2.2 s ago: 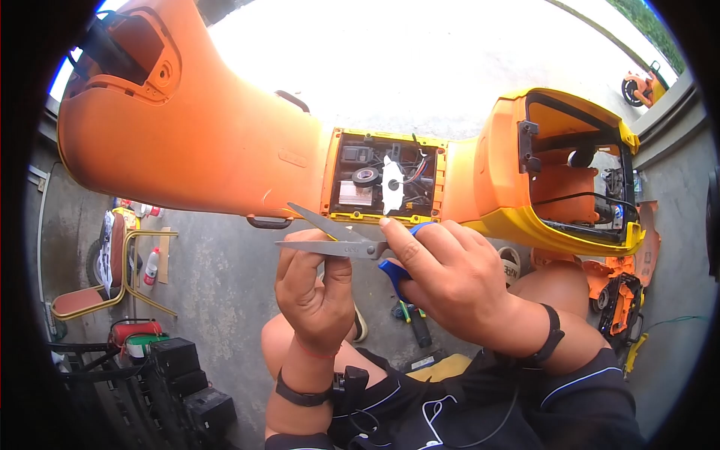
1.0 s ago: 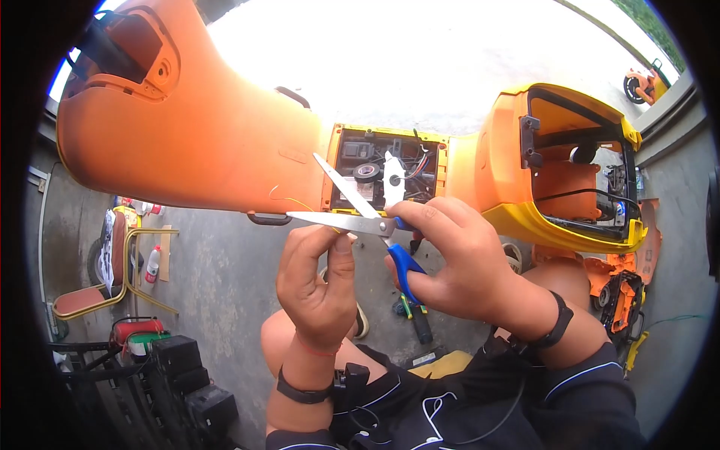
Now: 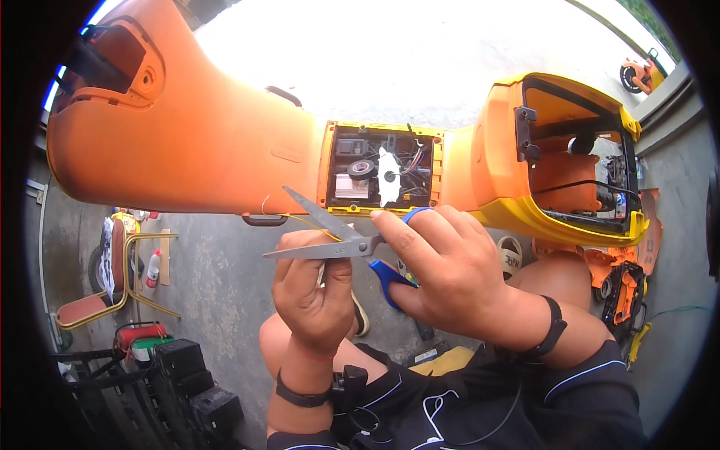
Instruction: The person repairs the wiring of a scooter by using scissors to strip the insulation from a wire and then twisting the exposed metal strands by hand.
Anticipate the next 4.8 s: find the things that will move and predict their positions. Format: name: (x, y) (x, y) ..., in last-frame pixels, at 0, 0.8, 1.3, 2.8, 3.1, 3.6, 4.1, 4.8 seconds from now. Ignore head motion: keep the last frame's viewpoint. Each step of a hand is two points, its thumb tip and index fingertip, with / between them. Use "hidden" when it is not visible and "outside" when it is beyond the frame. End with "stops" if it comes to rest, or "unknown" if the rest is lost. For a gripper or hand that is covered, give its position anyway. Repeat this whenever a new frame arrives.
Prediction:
blue-handled scissors: (363, 246) (361, 256) (361, 261) hidden (358, 271) (402, 184) (412, 173) (434, 144)
thin yellow wire: (305, 220) (299, 225) (297, 228) (292, 237) (292, 240) (313, 223) (388, 213) (404, 224)
left hand: (342, 247)/(340, 235) (344, 253)/(343, 240) (345, 256)/(345, 245) (345, 265)/(336, 249) (342, 265)/(338, 250) (353, 257)/(356, 247) (392, 272)/(395, 267) (398, 265)/(401, 251)

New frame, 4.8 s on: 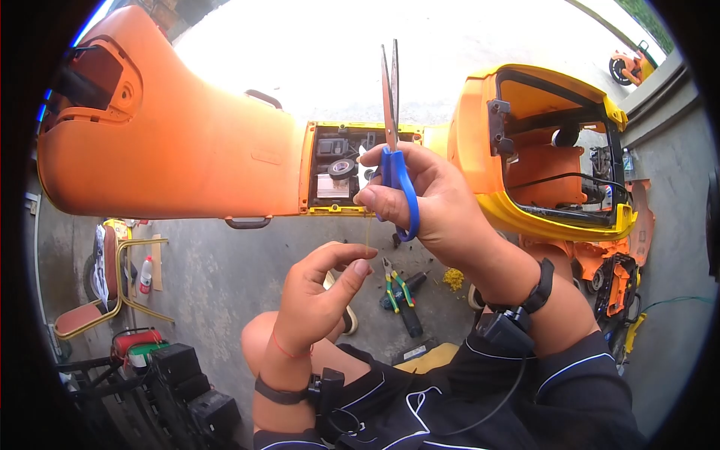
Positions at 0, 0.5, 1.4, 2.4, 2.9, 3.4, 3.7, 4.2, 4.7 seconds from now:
blue-handled scissors: (393, 144) (373, 168) (365, 224) (347, 230) (351, 240) (348, 234) (345, 235) (343, 234) (355, 229)
thin yellow wire: (368, 225) (358, 219) (317, 214) (311, 215) (313, 219) (312, 209) (310, 210) (304, 208) (300, 213)
left hand: (366, 266)/(370, 252) (364, 253)/(360, 232) (324, 231)/(323, 210) (329, 238)/(328, 221) (325, 244)/(324, 233) (328, 241)/(328, 231) (326, 241)/(326, 234) (320, 239)/(320, 229) (302, 227)/(313, 212)
right hand: (360, 197)/(361, 162) (348, 216)/(349, 189) (388, 259)/(377, 218) (374, 253)/(359, 208) (378, 270)/(367, 225) (374, 263)/(364, 216) (371, 262)/(360, 216) (364, 266)/(352, 214) (341, 272)/(349, 253)

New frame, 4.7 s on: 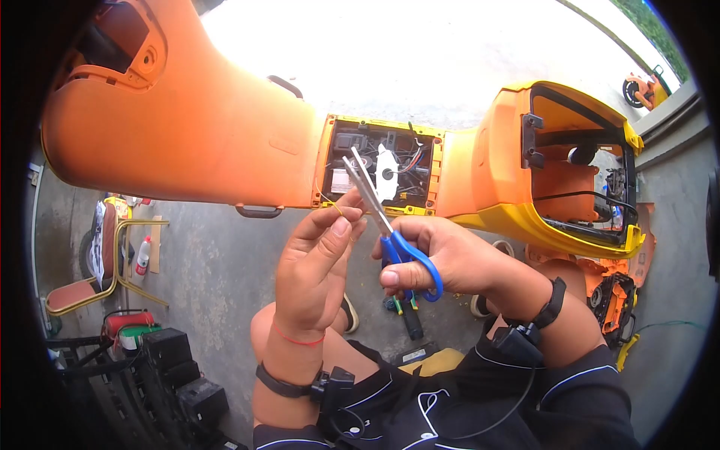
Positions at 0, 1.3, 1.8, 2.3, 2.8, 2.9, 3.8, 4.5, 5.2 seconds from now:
blue-handled scissors: (385, 227) hidden hidden (405, 177) stops
thin yellow wire: (335, 206) (343, 202) (369, 230) (375, 246) (375, 252) (376, 253) (364, 247) (365, 247) (373, 263)
left hand: (336, 221)/(350, 206) (344, 220)/(353, 213) (366, 240)/(368, 236) (364, 251)/(366, 249) (356, 264)/(360, 264) (355, 266)/(359, 266) (343, 268)/(346, 266) (358, 262)/(356, 252) (359, 273)/(368, 268)
right hand: (378, 272)/(379, 252) (380, 174)/(374, 165) (382, 232)/(377, 223) (391, 240)/(392, 236) (392, 243)/(396, 241) (392, 242)/(397, 240) (393, 237)/(381, 216) (381, 243)/(381, 237) (390, 259)/(390, 256)

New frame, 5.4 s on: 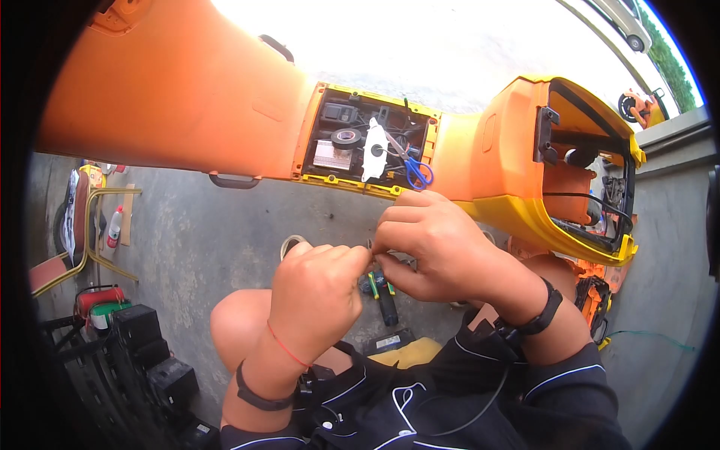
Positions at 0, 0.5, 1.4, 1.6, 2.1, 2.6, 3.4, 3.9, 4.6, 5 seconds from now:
thin yellow wire: (370, 250) (375, 262) (383, 284) (382, 287) (352, 274) (379, 273) (368, 245) (387, 204) (453, 142) (401, 189)
left hand: (350, 270)/(358, 266) (351, 310)/(364, 317) (353, 305)/(360, 307) (356, 307)/(364, 309) (343, 287)/(347, 293) (363, 287)/(368, 292) (360, 262)/(368, 262) (370, 233)/(375, 235) (346, 228)/(345, 199) (372, 224)/(376, 203)
right hand: (386, 260)/(397, 255) (386, 310)/(396, 302) (413, 264)/(415, 262) (411, 262)/(414, 260) (421, 251)/(419, 243) (401, 246)/(402, 236) (386, 254)/(374, 230) (385, 202)/(379, 209) (437, 142)/(424, 150) (390, 193)/(381, 196)

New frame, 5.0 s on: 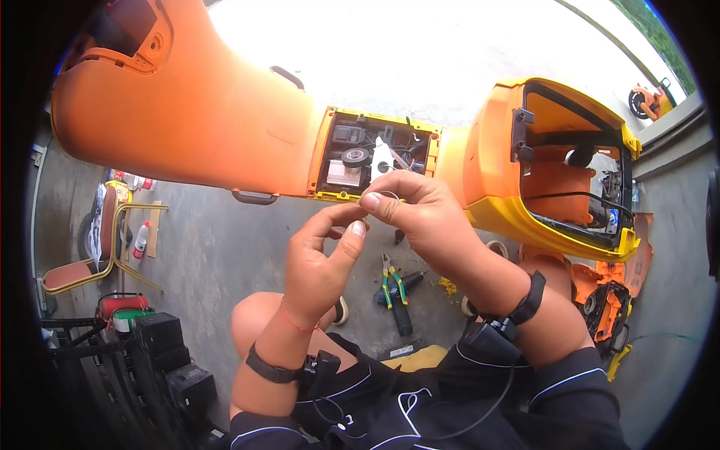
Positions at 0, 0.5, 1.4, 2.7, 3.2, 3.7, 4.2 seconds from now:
thin yellow wire: (379, 195) (372, 209) (379, 199) (381, 197) (388, 191) (394, 190) (392, 186)
left hand: (356, 224)/(361, 208) (359, 229)/(367, 231) (367, 222)/(382, 219) (367, 219)/(383, 217) (371, 211)/(385, 207) (380, 204)/(394, 205) (385, 200)/(395, 209)
right hand: (367, 197)/(362, 201) (364, 205)/(362, 216) (369, 195)/(368, 204) (370, 199)/(370, 208) (380, 193)/(383, 196) (386, 188)/(390, 194) (393, 180)/(394, 185)

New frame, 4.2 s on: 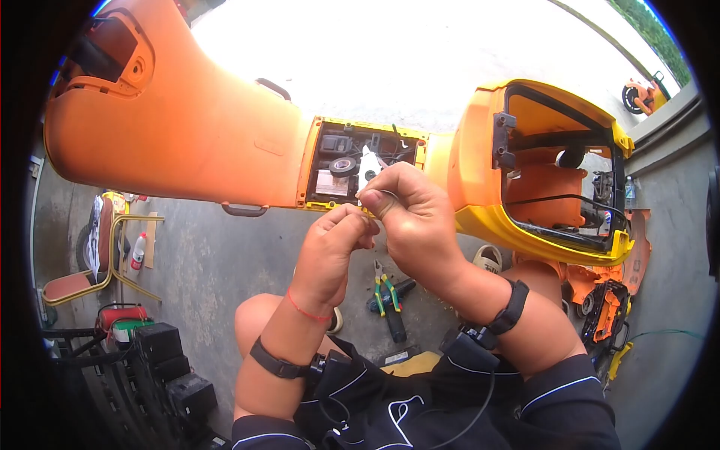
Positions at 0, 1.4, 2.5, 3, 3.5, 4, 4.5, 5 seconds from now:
thin yellow wire: (367, 200) (355, 212) (375, 217) (376, 211) (366, 213) (359, 218) (369, 216) (377, 219)
left hand: (361, 214)/(371, 223) (359, 236)/(367, 246) (382, 239)/(395, 229) (380, 234)/(396, 234) (374, 231)/(388, 238) (373, 232)/(385, 243) (371, 237)/(386, 244) (372, 238)/(386, 249)
right hand: (367, 195)/(368, 199) (366, 205)/(365, 204) (381, 184)/(370, 194) (383, 176)/(378, 192) (370, 191)/(370, 205) (365, 203)/(365, 214) (380, 190)/(375, 200) (393, 187)/(388, 199)

